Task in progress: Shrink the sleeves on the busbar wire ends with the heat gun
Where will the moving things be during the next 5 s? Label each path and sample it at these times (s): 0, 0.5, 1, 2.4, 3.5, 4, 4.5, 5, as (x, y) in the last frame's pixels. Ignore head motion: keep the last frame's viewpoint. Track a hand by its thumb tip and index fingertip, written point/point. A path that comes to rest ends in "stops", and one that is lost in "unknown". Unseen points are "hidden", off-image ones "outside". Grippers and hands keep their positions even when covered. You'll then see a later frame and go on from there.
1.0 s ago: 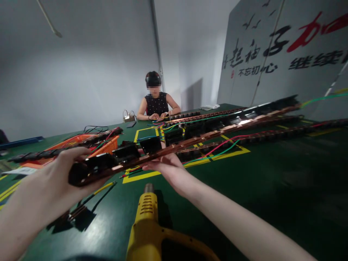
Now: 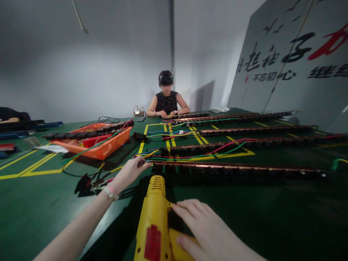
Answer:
yellow heat gun: (155, 223) (152, 230) (152, 220) (159, 228) (102, 259) (130, 254) (169, 223) (169, 220)
black and copper busbar strip with colored wires: (234, 171) (238, 170) (241, 175) (241, 181) (245, 179) stops
left hand: (151, 164)/(146, 165) (146, 171)/(146, 175) (128, 188)/(124, 189) (118, 184)/(110, 199) (112, 179)/(113, 189) (114, 183)/(112, 194) (117, 186)/(115, 195) (117, 181)/(112, 196)
right hand: (176, 238)/(169, 210) outside/(160, 210) outside/(155, 205) outside/(155, 218) outside/(98, 245) outside/(124, 238) outside/(167, 209) outside/(170, 208)

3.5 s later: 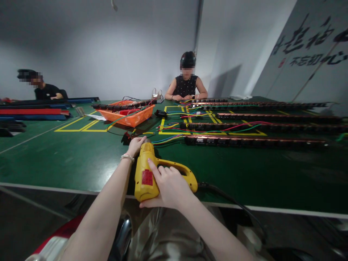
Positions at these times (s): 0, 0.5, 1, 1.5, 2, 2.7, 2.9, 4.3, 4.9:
yellow heat gun: (147, 173) (163, 173) (187, 164) (187, 163) (167, 165) (149, 170) (150, 171) (189, 163) (189, 163)
left hand: (147, 137)/(145, 145) (149, 139)/(146, 147) (150, 141)/(148, 148) (151, 138)/(146, 148) (150, 137)/(149, 146) (150, 138)/(150, 145) (147, 137)/(148, 144) (155, 139)/(154, 147) (156, 140)/(154, 149)
right hand: (139, 207)/(150, 159) (162, 205)/(164, 158) (186, 188)/(190, 151) (180, 184)/(191, 151) (155, 187)/(174, 155) (136, 204)/(154, 158) (143, 203)/(153, 158) (187, 187)/(193, 151) (187, 186)/(191, 151)

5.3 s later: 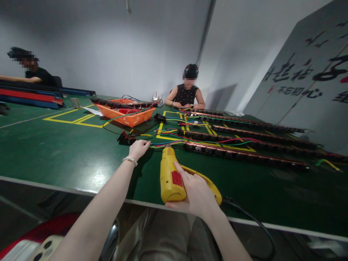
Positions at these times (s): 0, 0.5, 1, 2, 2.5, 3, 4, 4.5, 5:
yellow heat gun: (172, 175) (151, 180) (162, 178) (183, 174) (182, 174) (160, 178) (167, 178) (185, 173) (184, 172)
left hand: (151, 142)/(148, 149) (149, 139)/(147, 149) (151, 142)/(147, 149) (146, 145)/(144, 149) (149, 142)/(145, 149) (148, 140)/(144, 149) (147, 141)/(141, 149) stops
right hand: (167, 205)/(176, 162) (142, 216)/(154, 166) (158, 211)/(164, 164) (178, 202)/(187, 162) (177, 199)/(185, 161) (150, 211)/(164, 165) (165, 208)/(171, 163) (181, 201)/(190, 162) (177, 197)/(188, 161)

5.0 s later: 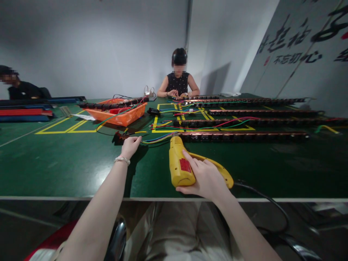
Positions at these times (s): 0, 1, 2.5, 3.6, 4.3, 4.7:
yellow heat gun: (181, 162) (145, 177) (181, 162) (145, 179) (168, 171) (180, 164)
right hand: (177, 188)/(184, 151) (137, 217)/(147, 163) (178, 188)/(184, 150) (138, 220)/(147, 163) (167, 203)/(169, 156) (178, 194)/(183, 152)

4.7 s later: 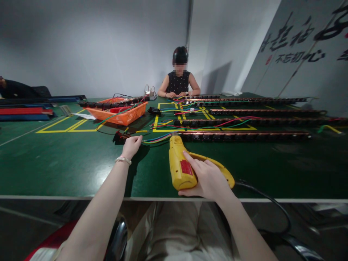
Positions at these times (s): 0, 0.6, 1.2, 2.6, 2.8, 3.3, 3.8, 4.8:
yellow heat gun: (182, 164) (179, 165) (154, 176) (169, 172) (177, 167) (184, 163) (181, 164) (148, 176)
left hand: (142, 136)/(139, 146) (141, 135)/(139, 145) (141, 134)/(139, 143) (141, 134)/(139, 143) (142, 134)/(139, 143) (142, 134)/(141, 143) (142, 135)/(143, 142) (138, 136)/(142, 135)
right hand: (179, 194)/(184, 151) (173, 194)/(182, 153) (146, 215)/(156, 161) (167, 206)/(170, 158) (175, 198)/(180, 153) (183, 190)/(187, 151) (179, 192)/(185, 151) (140, 216)/(151, 161)

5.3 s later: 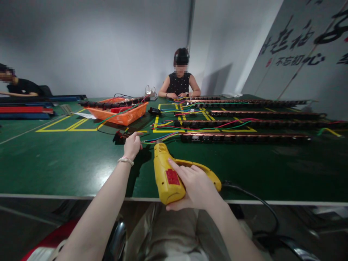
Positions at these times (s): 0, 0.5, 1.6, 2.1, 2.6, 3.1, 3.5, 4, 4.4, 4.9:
yellow heat gun: (168, 174) (185, 165) (152, 176) (156, 180) (171, 174) (185, 165) (185, 165) (181, 165) (165, 171) (150, 179)
left hand: (137, 137)/(143, 134) (137, 136)/(139, 128) (136, 136)/(137, 126) (138, 137)/(143, 134) (139, 136)/(143, 133) (138, 137)/(145, 133) (140, 135)/(144, 133) (138, 136)/(144, 133) (139, 135)/(144, 134) (140, 135)/(144, 135)
right hand: (166, 207)/(170, 159) (183, 193)/(188, 152) (145, 216)/(156, 162) (152, 216)/(157, 163) (170, 206)/(173, 158) (184, 193)/(188, 151) (184, 192)/(188, 152) (178, 193)/(184, 152) (159, 205)/(169, 157) (142, 220)/(152, 164)

